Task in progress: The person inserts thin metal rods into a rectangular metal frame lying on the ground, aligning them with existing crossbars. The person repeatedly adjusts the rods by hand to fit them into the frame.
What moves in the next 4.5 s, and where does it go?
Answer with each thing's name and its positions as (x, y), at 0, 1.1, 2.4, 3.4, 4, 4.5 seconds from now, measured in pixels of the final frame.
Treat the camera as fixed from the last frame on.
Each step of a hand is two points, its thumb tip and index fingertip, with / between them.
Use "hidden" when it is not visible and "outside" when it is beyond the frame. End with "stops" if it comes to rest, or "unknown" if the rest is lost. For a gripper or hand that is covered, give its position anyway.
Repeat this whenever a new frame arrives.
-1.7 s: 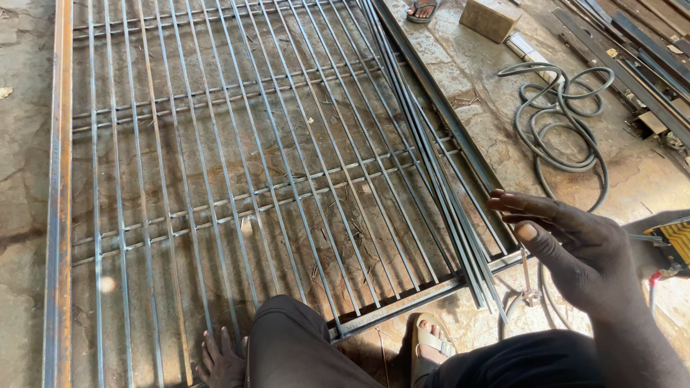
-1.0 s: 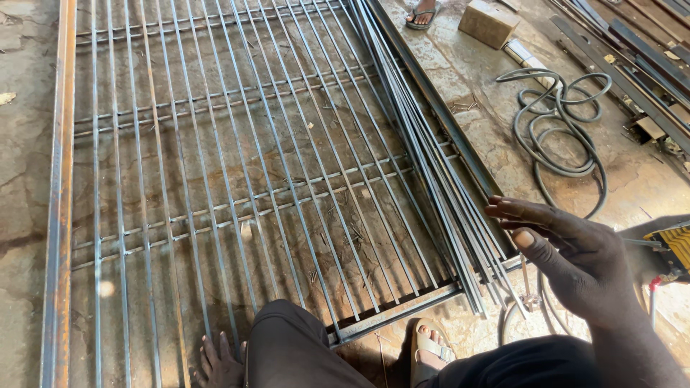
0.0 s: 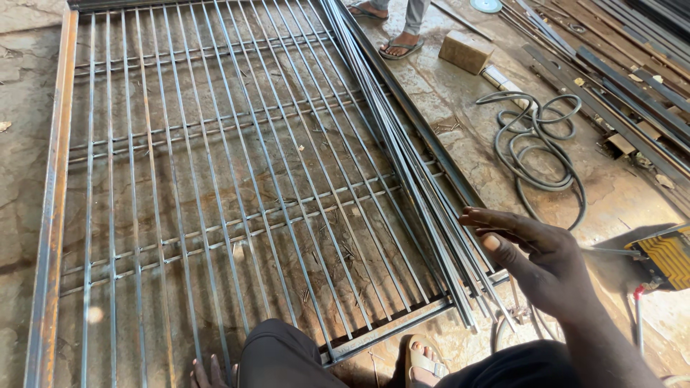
thin metal rod: hidden hidden (401, 187) (323, 182) (294, 192) (285, 197)
left hand: (237, 338)/(206, 326) (237, 355)/(207, 346) (402, 375)/(387, 350) (361, 299)/(362, 306) (342, 294)/(346, 305) (334, 316)/(338, 335)
right hand: (489, 243)/(476, 217) (395, 219)/(388, 200) (424, 265)/(427, 265) (333, 241)/(335, 256) (311, 252)/(316, 257) (303, 285)/(306, 259)

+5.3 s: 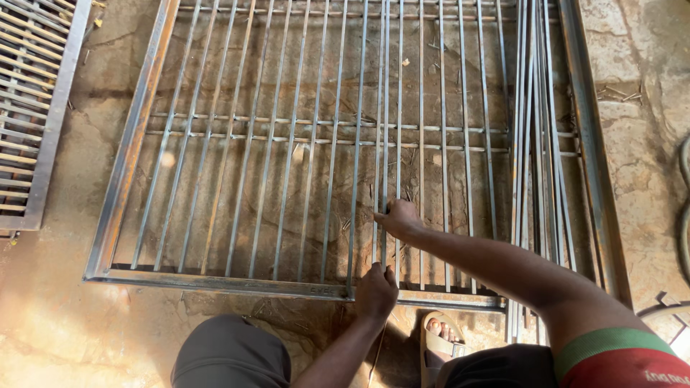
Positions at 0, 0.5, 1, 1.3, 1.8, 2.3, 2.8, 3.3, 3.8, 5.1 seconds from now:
thin metal rod: (386, 129) (379, 187) (367, 212) (386, 195) (403, 148) stops
thin metal rod: hidden hidden hidden hidden (527, 175) (491, 164) (452, 151) (425, 148) (418, 168) (433, 136)
left hand: (391, 272)/(386, 282) (383, 272)/(376, 283) (377, 247)/(369, 249) (383, 250)/(377, 247) (426, 261)/(420, 254) (464, 283)/(461, 301) (443, 260)/(445, 272) (422, 261)/(425, 269) (417, 260)/(416, 272) (469, 302)/(455, 300)
right hand: (377, 219)/(387, 227) (443, 225)/(447, 224) (510, 222)/(516, 223) (508, 234)/(523, 234) (510, 243)/(515, 250) (461, 226)/(456, 231) (437, 205)/(430, 210) (409, 219)/(411, 214) (404, 229)/(405, 239) (513, 230)/(514, 234)

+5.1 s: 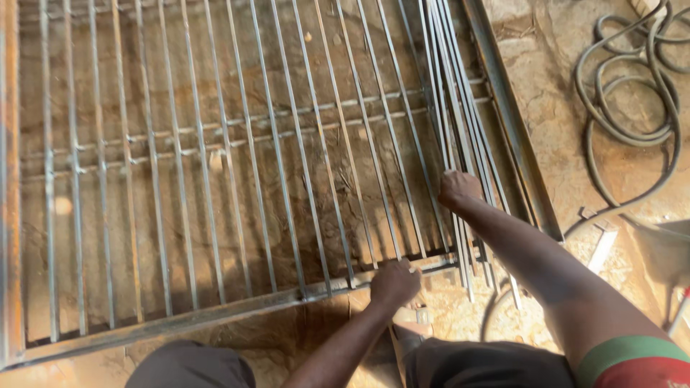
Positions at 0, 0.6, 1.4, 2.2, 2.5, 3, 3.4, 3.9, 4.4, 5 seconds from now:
thin metal rod: (444, 135) (395, 130) (358, 127) (342, 124) (336, 166) (354, 136) stops
thin metal rod: hidden hidden hidden hidden hidden (443, 143) (437, 134) (401, 127) (374, 112) (365, 118)
left hand: (419, 272)/(408, 271) (392, 236)/(391, 246) (378, 223)/(381, 235) (372, 244)/(374, 254) (364, 258)/(361, 264) (365, 245)/(365, 253) (396, 242)/(371, 228) (410, 236)/(416, 250) (403, 208)/(409, 221) (414, 265)/(402, 279)
right hand: (450, 187)/(452, 190) (378, 168)/(376, 184) (352, 159)/(351, 175) (348, 173)/(351, 196) (357, 172)/(371, 179) (440, 179)/(455, 183) (439, 191)/(444, 183) (392, 165)/(392, 175) (370, 139)/(372, 151) (370, 155)/(368, 167)

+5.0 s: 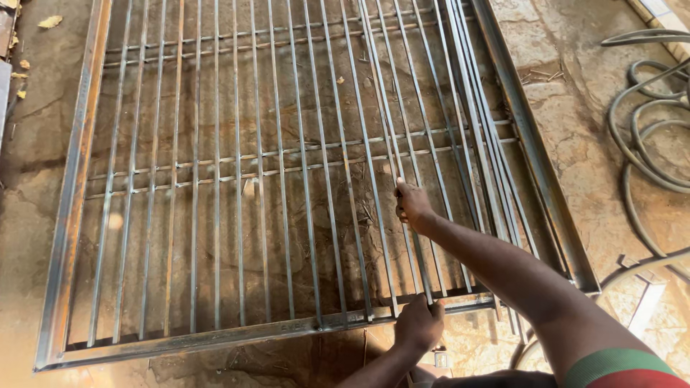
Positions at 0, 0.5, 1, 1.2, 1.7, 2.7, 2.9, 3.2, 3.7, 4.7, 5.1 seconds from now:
thin metal rod: (395, 151) (403, 193) (397, 186) stops
thin metal rod: hidden hidden (485, 212) (483, 210) (447, 177) (426, 171) (423, 166) (424, 167) (438, 171) (435, 224) (429, 217)
left hand: (442, 302)/(429, 316) (427, 318)/(423, 322) (428, 296)/(418, 309) (427, 293)/(419, 305) (470, 282)/(471, 292) (460, 267)/(459, 271) (456, 282)/(451, 289) (457, 283)/(464, 292) (422, 369)/(411, 367) outside outside/(378, 385)
right hand: (400, 187)/(398, 198) (412, 200)/(420, 205) (493, 223)/(500, 228) (482, 235)/(493, 249) (440, 227)/(439, 233) (431, 220)/(434, 224) (423, 230)/(430, 226) (430, 241)/(437, 253) (446, 236)/(447, 253) (439, 250)/(452, 264) (431, 248)/(450, 262)

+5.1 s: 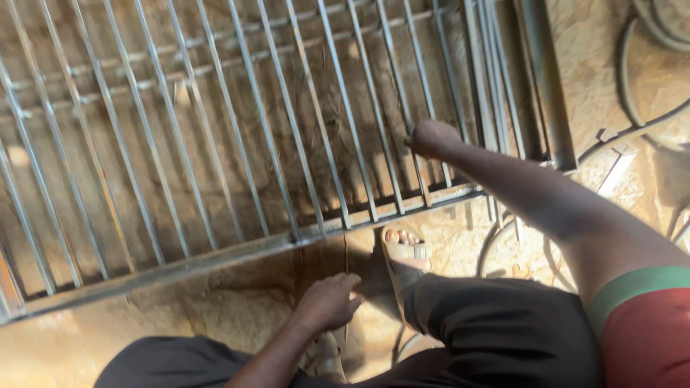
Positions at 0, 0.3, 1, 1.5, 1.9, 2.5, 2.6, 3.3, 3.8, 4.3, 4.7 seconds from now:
thin metal rod: (404, 102) (392, 62) stops
thin metal rod: hidden (474, 68) (468, 68) (467, 63) (455, 59) (424, 61) (421, 66) (429, 115) (424, 102) (421, 69) (421, 69)
bundle of thin metal rods: (492, 102) (492, 102) (492, 102) (492, 102) (492, 102) (492, 102) (492, 102) (492, 102) (492, 102) (486, 117) (530, 142)
left hand: (363, 300)/(357, 281) (369, 302)/(361, 284) (343, 311)/(367, 300) (351, 312)/(372, 300) (347, 307)/(370, 300) (348, 304)/(364, 295) (346, 304)/(363, 295) (349, 289)/(353, 280) (352, 290)/(354, 280) (358, 293)/(360, 282) (361, 294)/(363, 282)
right hand: (406, 137)/(425, 151) (474, 117)/(483, 104) (461, 107)/(469, 108) (465, 93)/(462, 112) (462, 104)/(463, 105) (423, 119)/(432, 124) (418, 119)/(428, 126) (426, 112)/(431, 118) (421, 115)/(435, 125) (474, 145)/(494, 112) (519, 130)/(533, 102)

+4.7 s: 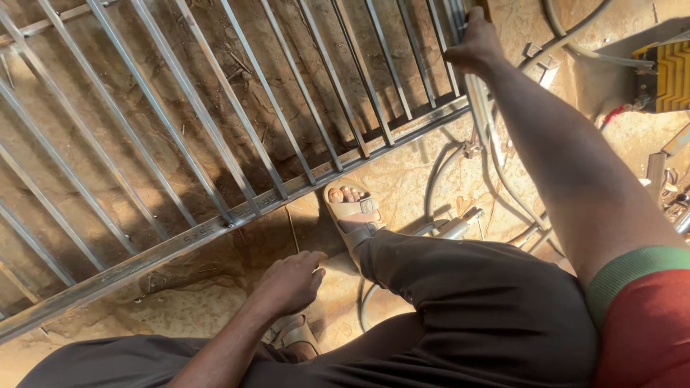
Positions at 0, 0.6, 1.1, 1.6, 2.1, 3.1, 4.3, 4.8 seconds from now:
thin metal rod: hidden hidden hidden (458, 2) (438, 21) outside outside outside
bundle of thin metal rods: (470, 70) (488, 33) outside outside stops
left hand: (321, 272)/(321, 257) (320, 270)/(320, 257) (311, 266)/(316, 258) (331, 264)/(334, 257) (438, 74)/(396, 72) (440, 141)/(433, 141) (328, 220)/(330, 214) (416, 130)/(410, 115)
right hand: (457, 58)/(468, 24) (486, 43)/(496, 13) (477, 56)/(484, 45) (457, 50)/(448, 67) (419, 126)/(415, 142) (409, 87)/(415, 89) (498, 125)/(509, 115) (515, 109)/(517, 100)

